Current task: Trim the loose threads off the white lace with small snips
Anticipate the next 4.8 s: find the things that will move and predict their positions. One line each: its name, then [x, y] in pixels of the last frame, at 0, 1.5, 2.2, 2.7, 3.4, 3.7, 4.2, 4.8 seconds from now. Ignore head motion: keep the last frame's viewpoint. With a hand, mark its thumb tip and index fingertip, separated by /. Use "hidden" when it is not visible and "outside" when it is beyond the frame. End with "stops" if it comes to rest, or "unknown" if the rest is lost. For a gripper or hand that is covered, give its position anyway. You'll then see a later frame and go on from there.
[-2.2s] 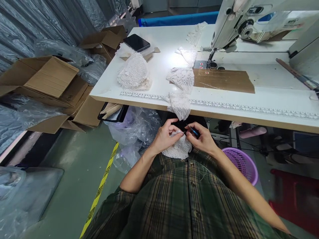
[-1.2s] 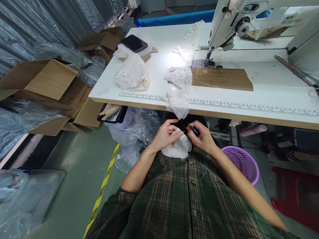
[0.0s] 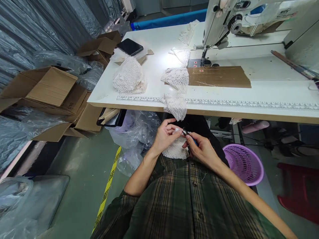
blue-handled thread snips: [187, 133] [187, 135] [192, 130] [190, 133] [192, 133] [190, 133] [192, 127] [192, 129]
right hand: [186, 138]/[183, 145] [184, 138]/[183, 146] [184, 135]/[181, 135] [187, 136]/[186, 137] [183, 138]/[184, 137] [181, 136]/[183, 138] [186, 132]/[189, 136] [187, 128]/[186, 133]

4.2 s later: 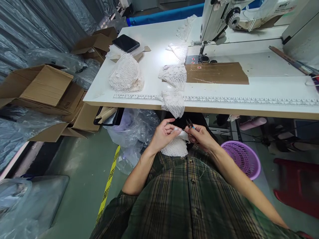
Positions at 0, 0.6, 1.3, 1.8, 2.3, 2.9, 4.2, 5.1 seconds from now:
blue-handled thread snips: [190, 125] [190, 127] [192, 130] [190, 129] [194, 123] [193, 125] [200, 128] [202, 129]
left hand: [182, 133]/[176, 121] [181, 133]/[178, 123] [181, 133]/[175, 119] [180, 132]/[175, 114] [180, 133]/[173, 111] [181, 133]/[176, 114] [185, 133]/[183, 132] [182, 133]/[180, 136]
right hand: [184, 130]/[187, 134] [185, 126]/[184, 130] [180, 135]/[183, 137] [183, 132]/[179, 133] [183, 127]/[183, 129] [183, 129]/[184, 133] [187, 132]/[188, 134] [189, 131]/[192, 134]

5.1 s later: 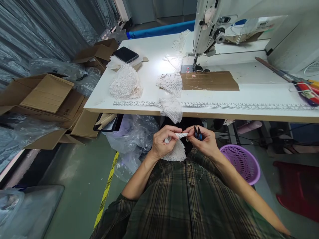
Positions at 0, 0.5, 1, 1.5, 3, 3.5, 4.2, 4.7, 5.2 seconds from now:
blue-handled thread snips: [198, 133] [185, 131] [188, 127] [190, 126] [256, 88] [190, 121] [202, 119] [204, 124] [215, 123]
white lace piece: [178, 139] [175, 141] [175, 141] [175, 140] [223, 103] [231, 89] stops
stack of white lace pieces: [175, 154] [175, 154] [175, 154] [175, 154] [175, 154] [175, 154] [171, 147] [168, 143] [115, 76]
white lace piece: [171, 109] [171, 109] [171, 109] [171, 109] [171, 109] [172, 117] [183, 118] [180, 116] [180, 116]
left hand: [180, 137]/[177, 140] [176, 135]/[170, 124] [178, 134]/[173, 124] [177, 134]/[173, 124] [174, 127]/[170, 121] [181, 132]/[180, 133] [174, 141]/[166, 129] [169, 140]/[163, 137] [109, 62]/[109, 66]
right hand: [186, 135]/[189, 138] [177, 134]/[173, 135] [180, 132]/[179, 135] [182, 129]/[181, 132] [246, 86]/[238, 82] [179, 123]/[180, 127] [190, 117]/[194, 127] [195, 125]/[189, 117] [204, 123]/[197, 114]

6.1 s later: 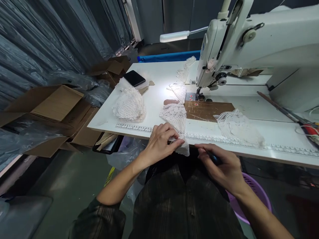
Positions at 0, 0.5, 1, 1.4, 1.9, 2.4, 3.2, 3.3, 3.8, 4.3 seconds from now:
blue-handled thread snips: [212, 157] [190, 176] [181, 165] [179, 162] [271, 143] [200, 159] [196, 154] [193, 155] [258, 121] [261, 140]
white lace piece: [181, 145] [171, 175] [174, 172] [173, 172] [233, 151] [239, 135] [239, 135] [239, 135] [235, 128] [233, 138]
white lace piece: [174, 116] [174, 116] [174, 116] [174, 116] [174, 116] [174, 146] [174, 149] [172, 150] [173, 144] [176, 144]
left hand: [183, 143]/[177, 140] [175, 172]/[169, 167] [178, 167]/[177, 169] [178, 166]/[177, 169] [178, 153]/[177, 148] [185, 167]/[183, 169] [170, 161]/[177, 151] [176, 160]/[177, 150] [176, 152]/[175, 146] [176, 166]/[176, 160]
right hand: [200, 155]/[195, 150] [180, 175]/[180, 174] [183, 165]/[189, 178] [179, 162]/[185, 172] [244, 141]/[250, 141] [189, 157]/[187, 159] [183, 152]/[186, 161] [185, 154]/[183, 159] [246, 121]/[245, 123] [246, 139]/[246, 140]

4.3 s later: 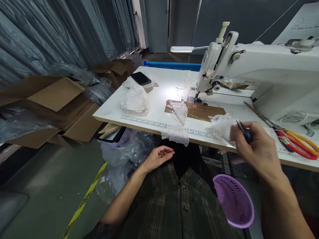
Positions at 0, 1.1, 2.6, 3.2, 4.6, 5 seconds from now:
blue-handled thread snips: [244, 131] [145, 88] [187, 155] [177, 152] hidden [172, 162]
white lace piece: [223, 130] [164, 160] [166, 161] hidden hidden hidden
white lace piece: [176, 135] [176, 135] [168, 147] [163, 166] [154, 175] [160, 169]
left hand: [174, 156]/[174, 152] [166, 153]/[163, 158] [160, 141]/[165, 139] [173, 155]/[174, 153] [162, 162]/[161, 164] [166, 156]/[167, 158]
right hand: [233, 131]/[233, 133] [141, 93]/[145, 95] [179, 155]/[179, 155] [182, 152]/[178, 161] [162, 160]/[165, 167] [165, 165]/[169, 168]

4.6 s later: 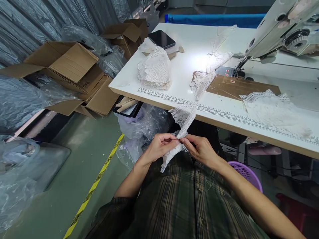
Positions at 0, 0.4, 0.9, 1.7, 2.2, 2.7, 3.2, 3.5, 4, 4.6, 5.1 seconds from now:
blue-handled thread snips: hidden [191, 144] [210, 133] [194, 138] [189, 135] [196, 144] [213, 136] [207, 144] [195, 141] [191, 135] [205, 147]
white lace piece: [171, 154] [177, 149] [185, 147] hidden hidden hidden hidden hidden hidden hidden hidden
white lace piece: [184, 117] [184, 117] [185, 116] [183, 143] [181, 144] [180, 145] hidden hidden hidden hidden hidden
white lace piece: [201, 83] [201, 83] [201, 83] [201, 83] [201, 83] [201, 83] [199, 119] [192, 139] [182, 148] [181, 147] [183, 150]
white lace piece: [218, 61] [218, 61] [218, 61] [218, 61] [218, 61] [218, 61] [218, 61] [218, 61] [218, 61] [218, 61] [200, 114]
left hand: [182, 143]/[179, 145] [186, 138]/[185, 140] [192, 132]/[186, 136] [190, 141]/[189, 141] [188, 139]/[187, 141] [189, 139]/[188, 138] [199, 145]/[193, 151] [195, 147]/[191, 132] [191, 143]/[190, 143] [189, 141]/[189, 143] [191, 127]/[189, 125]
right hand: [182, 142]/[182, 148] [183, 147]/[186, 149] [198, 132]/[200, 131] [198, 138]/[193, 148] [191, 137]/[194, 148] [186, 146]/[191, 147] [198, 136]/[203, 136] [196, 142]/[195, 145] [199, 140]/[197, 152] [188, 141]/[189, 145] [196, 147]/[197, 147]

